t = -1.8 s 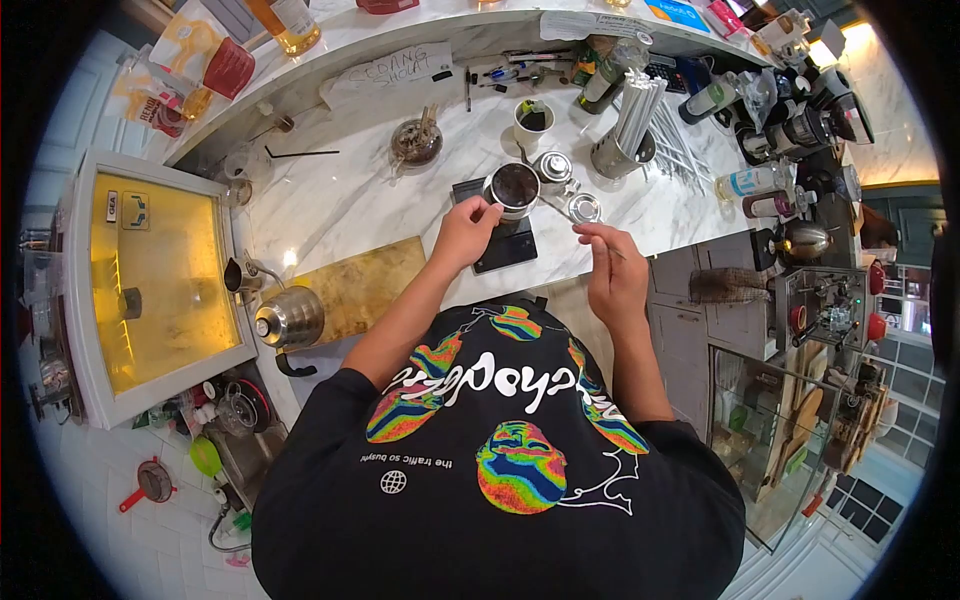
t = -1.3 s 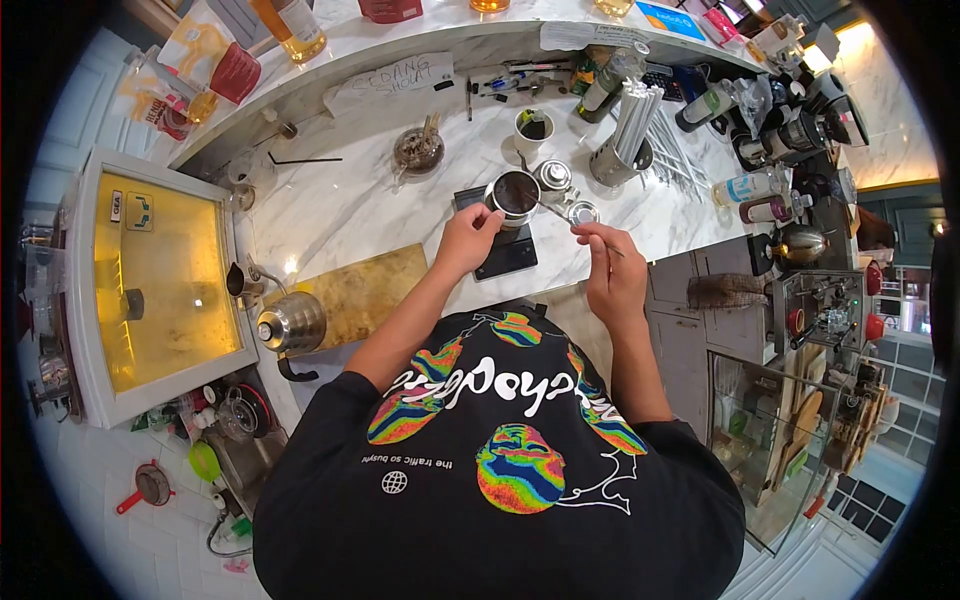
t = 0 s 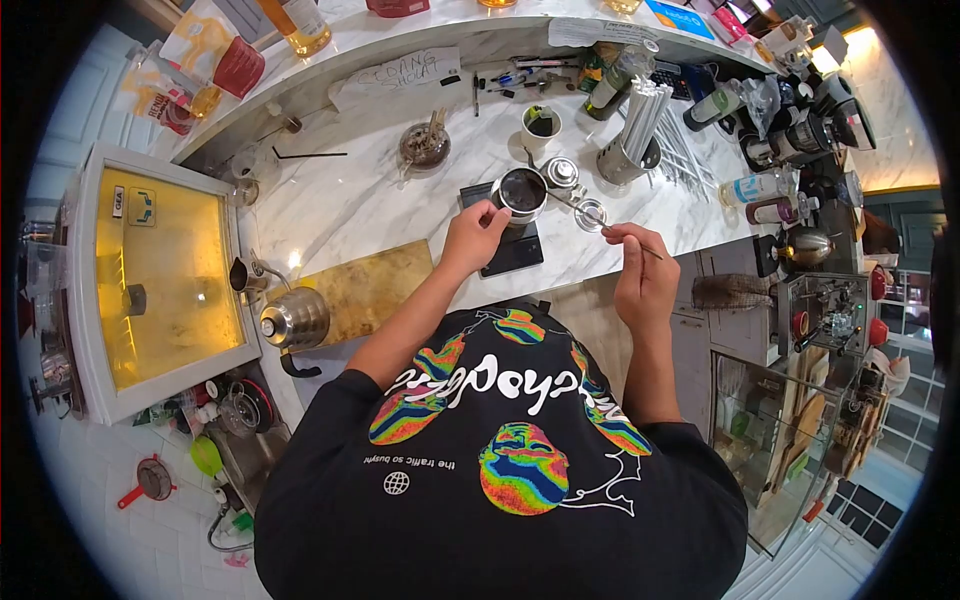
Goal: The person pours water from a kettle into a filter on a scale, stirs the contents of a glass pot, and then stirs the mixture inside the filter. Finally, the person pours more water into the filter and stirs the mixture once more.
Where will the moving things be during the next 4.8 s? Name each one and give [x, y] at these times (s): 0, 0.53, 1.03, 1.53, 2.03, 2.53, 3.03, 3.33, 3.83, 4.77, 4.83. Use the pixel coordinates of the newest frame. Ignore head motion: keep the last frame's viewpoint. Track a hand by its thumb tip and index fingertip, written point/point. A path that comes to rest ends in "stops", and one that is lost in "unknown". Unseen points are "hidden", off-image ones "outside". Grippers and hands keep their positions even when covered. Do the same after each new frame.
right hand: [624, 233]/[613, 228] [614, 230]/[602, 226] [613, 232]/[601, 229] [611, 231]/[600, 229] [618, 231]/[605, 229] [617, 231]/[606, 230] [621, 232]/[606, 228] [636, 227]/[623, 221] [625, 219]/[611, 213] [635, 211]/[619, 206] [633, 210]/[617, 206]

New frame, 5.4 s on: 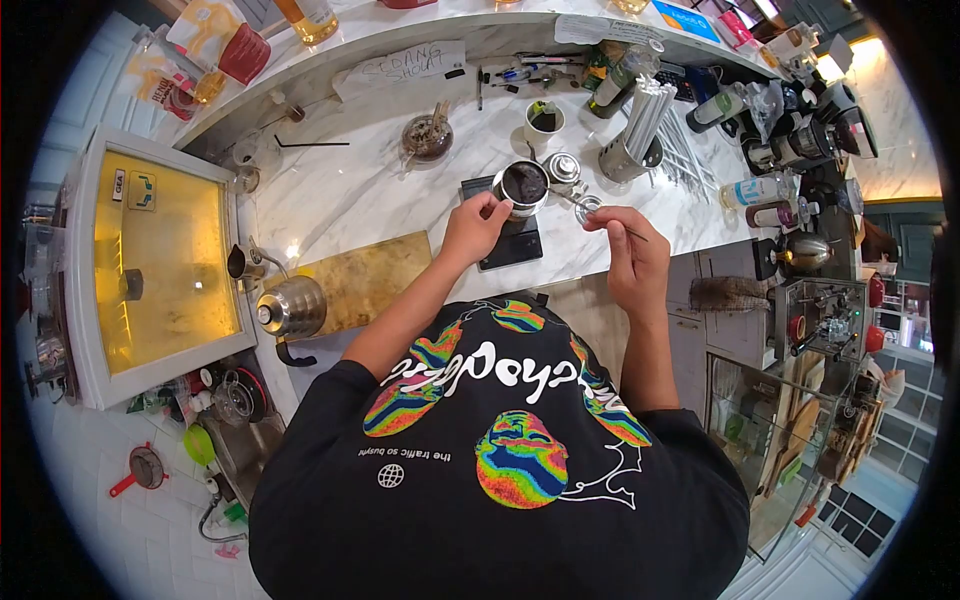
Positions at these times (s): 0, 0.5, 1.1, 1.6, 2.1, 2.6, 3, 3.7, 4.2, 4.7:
long metal bar spoon: [579, 206] [574, 226] [595, 222] [585, 212] [591, 197] [600, 207] [595, 206] [596, 206] [594, 201] [592, 195]
right hand: [610, 217]/[598, 212] [601, 242]/[594, 234] [631, 236]/[619, 230] [619, 219]/[608, 214] [626, 204]/[615, 198] [641, 216]/[628, 209] [629, 216]/[617, 209] [615, 213]/[607, 205] [616, 209]/[601, 203] [612, 203]/[600, 198]

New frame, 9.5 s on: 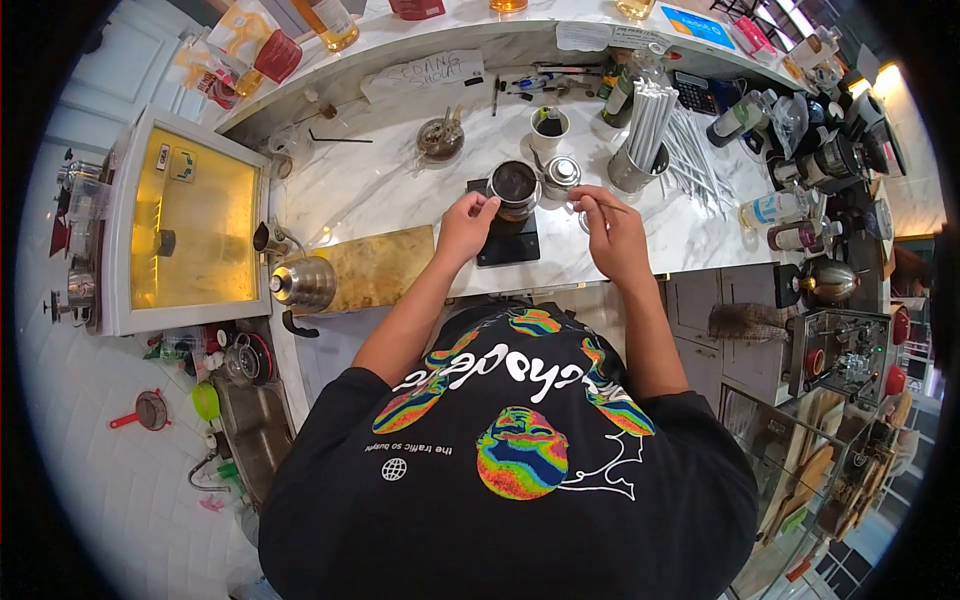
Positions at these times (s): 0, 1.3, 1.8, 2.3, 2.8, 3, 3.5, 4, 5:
long metal bar spoon: [570, 190] [566, 192] [567, 194] [563, 204] [550, 202] [553, 198] [544, 204] [551, 206] [556, 203]
right hand: [587, 197]/[577, 195] [586, 199]/[576, 198] [585, 202]/[576, 198] [581, 209]/[570, 205] [570, 211]/[560, 205] [568, 206]/[558, 201] [565, 210]/[556, 204] [574, 211]/[564, 206] [582, 208]/[572, 205]

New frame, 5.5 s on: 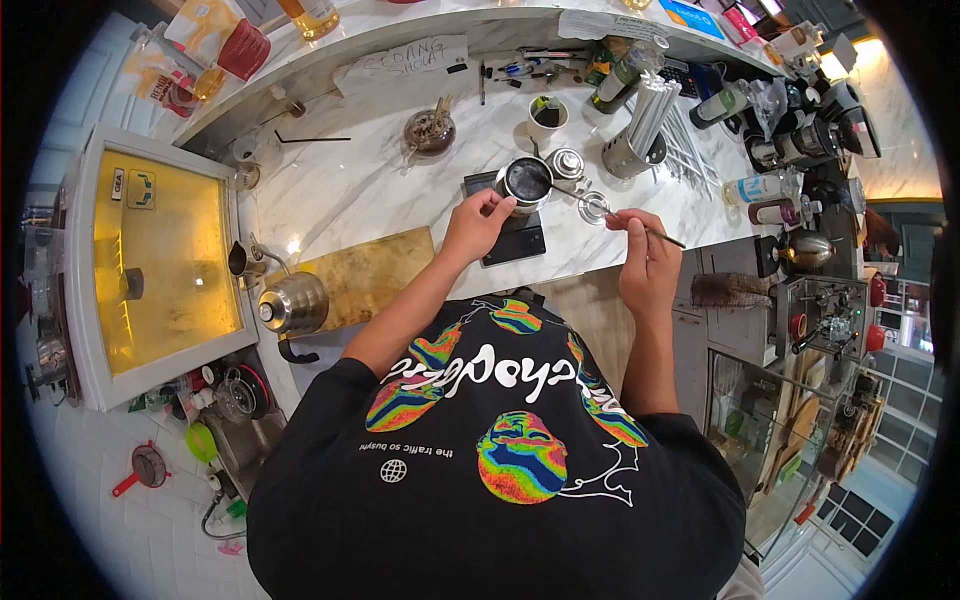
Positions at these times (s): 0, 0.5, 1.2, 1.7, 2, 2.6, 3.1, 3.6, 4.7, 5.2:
long metal bar spoon: [603, 210] [601, 207] [594, 196] [594, 198] [600, 203] [605, 205] [602, 211] [592, 213] [592, 192] [605, 191]
right hand: [633, 215]/[619, 211] [632, 212]/[616, 210] [620, 199]/[605, 200] [619, 200]/[602, 201] [629, 205]/[613, 204] [636, 202]/[621, 203] [632, 208]/[617, 207] [615, 211]/[603, 209] [618, 193]/[607, 191] [639, 188]/[627, 191]

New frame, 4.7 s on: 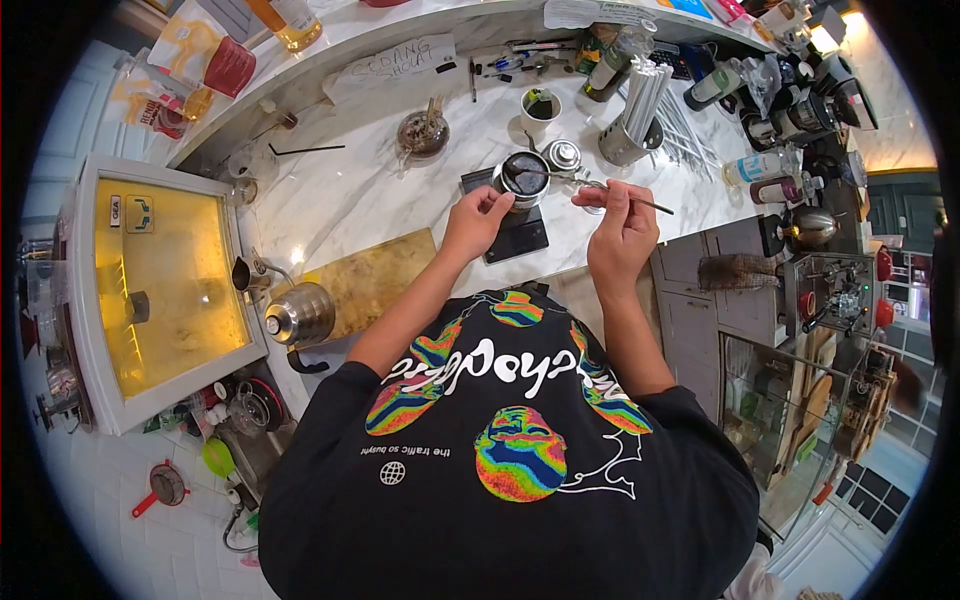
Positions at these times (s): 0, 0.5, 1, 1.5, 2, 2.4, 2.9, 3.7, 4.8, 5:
long metal bar spoon: [590, 183] [602, 181] [609, 180] [618, 194] [610, 204] [604, 204] [610, 197] [601, 205] stops
right hand: [615, 182]/[604, 181] [636, 176]/[625, 180] [647, 176]/[635, 183] [652, 192]/[641, 199] [643, 201]/[632, 210] [629, 201]/[620, 203] [641, 199]/[630, 196] [626, 206]/[614, 201] [624, 204]/[613, 199] [632, 207]/[618, 201]

